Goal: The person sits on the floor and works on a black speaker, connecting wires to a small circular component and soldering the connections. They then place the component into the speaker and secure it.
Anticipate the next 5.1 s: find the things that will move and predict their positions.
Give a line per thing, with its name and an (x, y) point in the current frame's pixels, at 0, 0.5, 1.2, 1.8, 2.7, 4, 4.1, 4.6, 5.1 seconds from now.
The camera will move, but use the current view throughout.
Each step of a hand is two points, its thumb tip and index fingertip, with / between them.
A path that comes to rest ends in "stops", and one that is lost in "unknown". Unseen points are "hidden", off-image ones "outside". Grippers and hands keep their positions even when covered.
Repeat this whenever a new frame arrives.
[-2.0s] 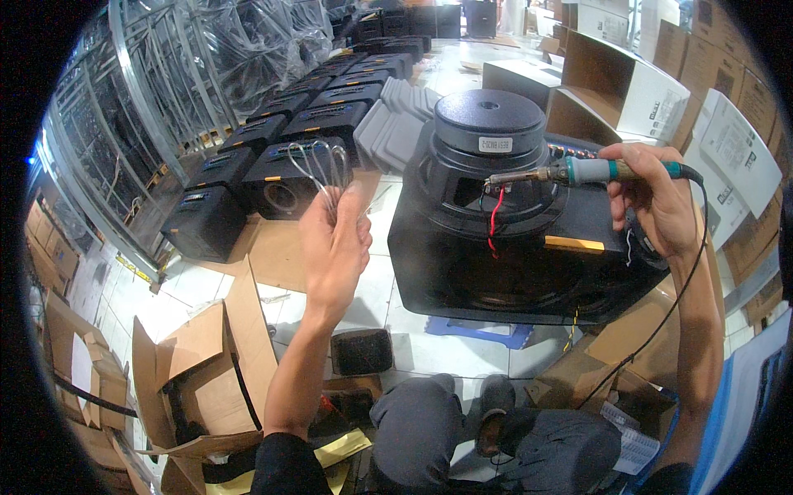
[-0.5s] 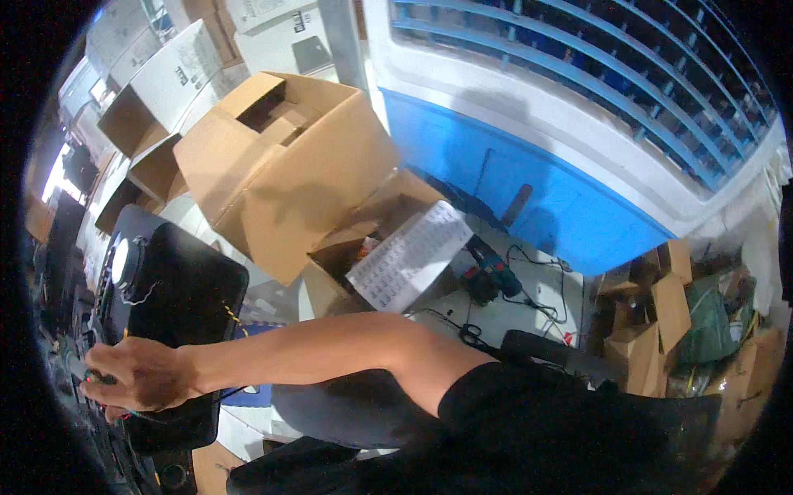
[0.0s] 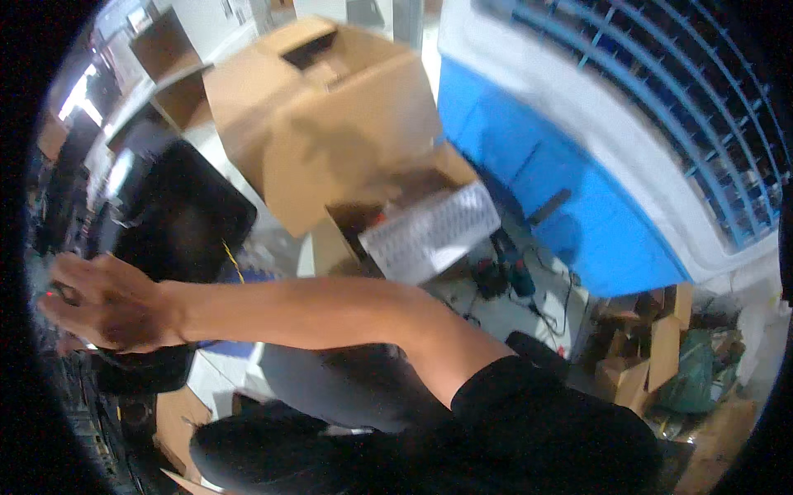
soldering iron with teal handle: (59, 295) (108, 245) (262, 159) (335, 295) hidden (776, 270) (732, 274) (341, 261) (344, 253)
looped bundle of solder wire: hidden hidden (220, 443) (216, 441) (244, 386) (235, 437) (235, 435) (236, 440) (238, 444)
left hand: (176, 380)/(174, 378) (170, 385)/(174, 386) (211, 444)/(221, 439) (205, 440)/(217, 439) (245, 384)/(251, 371) (229, 433)/(235, 429) (229, 434)/(235, 429) (234, 441)/(238, 435) (232, 444)/(237, 439)
right hand: (77, 335)/(63, 302) (64, 296)/(49, 261) (304, 229)/(308, 165) (353, 323)/(340, 304) (350, 265)/(338, 259) unknown

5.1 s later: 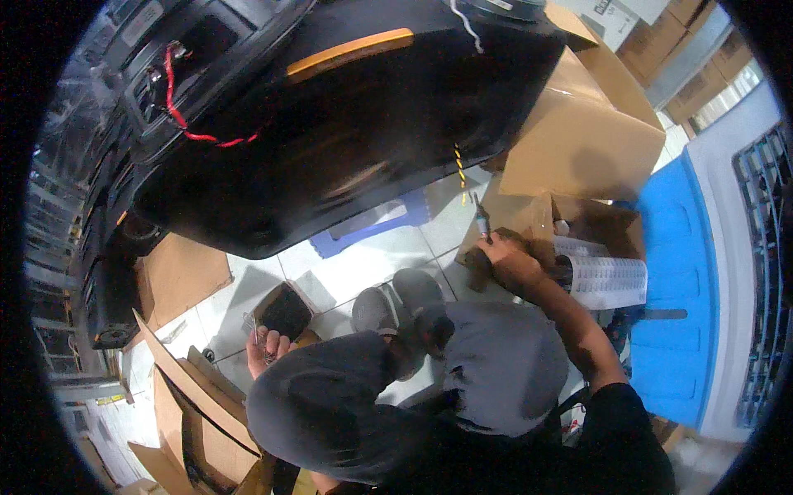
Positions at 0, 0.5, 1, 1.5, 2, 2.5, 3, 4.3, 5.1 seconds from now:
looped bundle of solder wire: (259, 337) (266, 318) (280, 338) (275, 321) (298, 319) stops
left hand: (246, 329)/(258, 329) (281, 318)/(285, 319) (300, 341)/(305, 345) (286, 320)/(293, 320) (313, 317)/(310, 324) (228, 319)/(221, 314) (114, 327)/(112, 300) (400, 289)/(402, 281) (446, 284)/(444, 277)
right hand: (493, 258)/(482, 245) (492, 256)/(479, 237) (558, 207)/(536, 208) (576, 236)/(529, 245) (579, 235)/(542, 234) (531, 263)/(497, 272) (635, 240)/(620, 234) (540, 317)/(541, 297) (562, 329)/(562, 313)

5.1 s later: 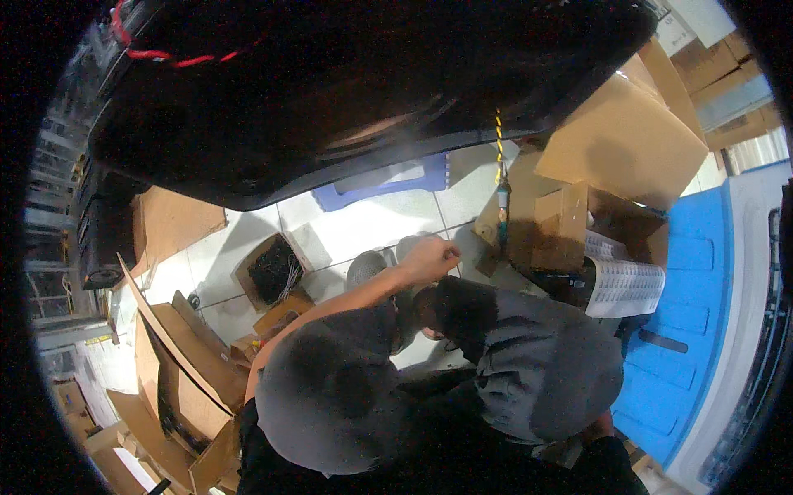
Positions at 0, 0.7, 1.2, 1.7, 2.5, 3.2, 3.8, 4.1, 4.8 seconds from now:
teal and black cordless drill: (632, 360) (632, 360) (632, 360) (632, 360) (590, 375) (569, 364) (626, 470) stops
left hand: (457, 260)/(455, 252) (428, 275)/(428, 269) (407, 264)/(409, 258) (391, 251)/(396, 247) (387, 261)/(392, 256) (391, 262)/(395, 261) (398, 261)/(400, 257) (391, 257)/(397, 255) (406, 264)/(408, 259)
right hand: (566, 329)/(570, 313) (560, 293)/(566, 279) (568, 295)/(574, 285) (533, 350)/(544, 335) (565, 387)/(590, 373) (554, 384)/(577, 365) (600, 415)/(626, 371) unknown

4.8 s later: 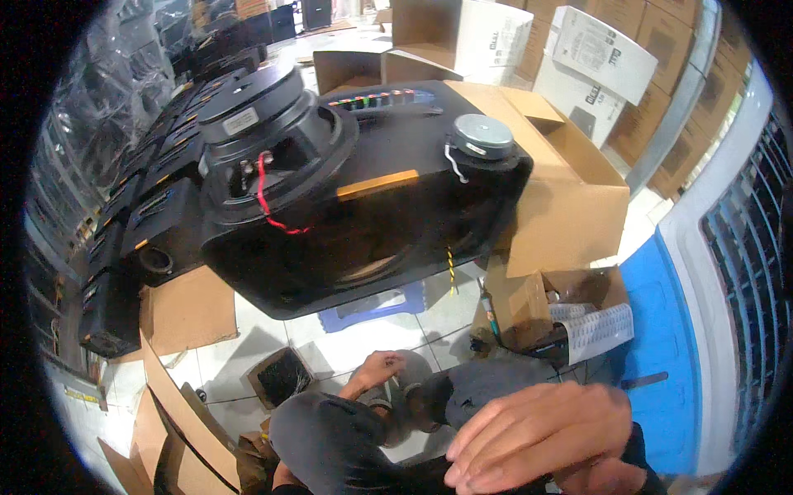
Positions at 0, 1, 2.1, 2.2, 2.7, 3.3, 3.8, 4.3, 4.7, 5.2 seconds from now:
small round tweeter with silver back: (483, 139) (483, 139) (483, 139) (483, 139) (486, 138) (506, 148) (514, 226) (508, 231) (502, 240) (496, 235)
left hand: (402, 364)/(403, 361) (389, 347)/(392, 348) (282, 83)/(236, 51) (270, 73)/(220, 51) (411, 214)/(427, 185) (460, 230)/(456, 213) (520, 259)/(497, 240) (506, 228)/(496, 224) (484, 224)/(502, 229) (467, 211)/(477, 208)
right hand: outside (448, 398)/(460, 387) (442, 394)/(455, 380) (448, 374)/(457, 359) (496, 165)/(466, 104) (514, 177)/(503, 120) (495, 242)/(541, 221) (503, 259)/(528, 244) (514, 272)/(532, 213) (493, 274)/(498, 192)

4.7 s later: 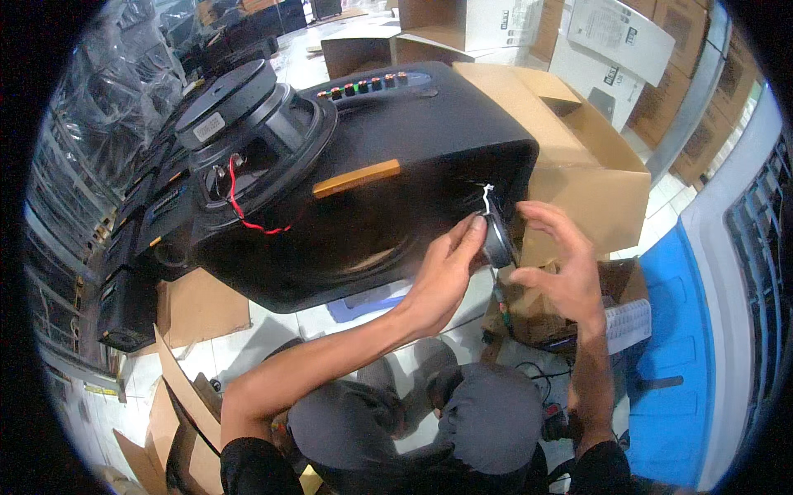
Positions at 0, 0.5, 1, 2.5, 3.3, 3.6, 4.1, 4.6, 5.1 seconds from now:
small round tweeter with silver back: (498, 235) (492, 229) (486, 240) (489, 234) (481, 221) (480, 224) stops
left hand: (477, 217)/(500, 222) (458, 203)/(474, 197) (471, 205)/(469, 213) (458, 225)/(468, 211) (487, 247)/(459, 214) (483, 248)/(475, 238) (476, 244)/(473, 231) stops
right hand: (509, 271)/(533, 204) (488, 273)/(492, 181) (491, 274)/(493, 197) (477, 274)/(502, 191) (479, 261)/(504, 184) (475, 269)/(499, 190) (521, 201)/(525, 205) (502, 232)/(494, 233) (506, 233)/(494, 233)

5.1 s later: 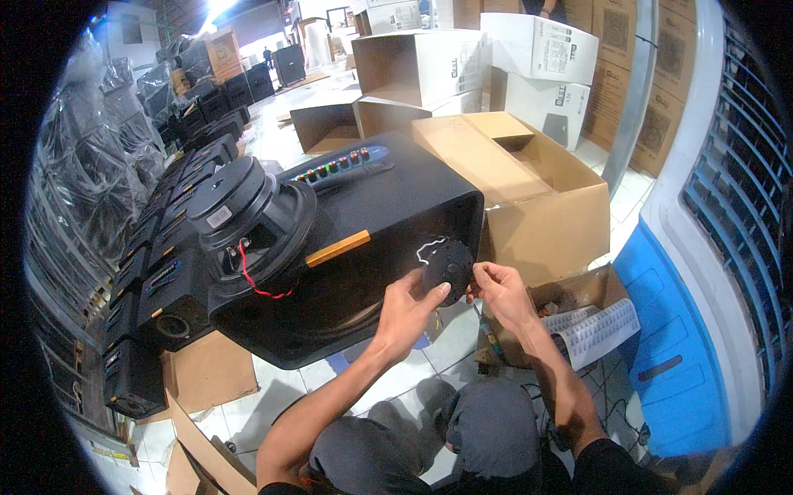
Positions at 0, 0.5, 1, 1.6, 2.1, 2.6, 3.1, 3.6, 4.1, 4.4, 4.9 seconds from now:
right hand: (474, 272)/(464, 274) (474, 269)/(461, 269) (474, 271)/(464, 274) (472, 272)/(463, 270) (475, 275)/(464, 272) (475, 271)/(460, 273) (469, 272)/(452, 269) (472, 281)/(470, 269) (473, 284)/(471, 283) (465, 288)/(468, 280) (475, 290)/(479, 271)

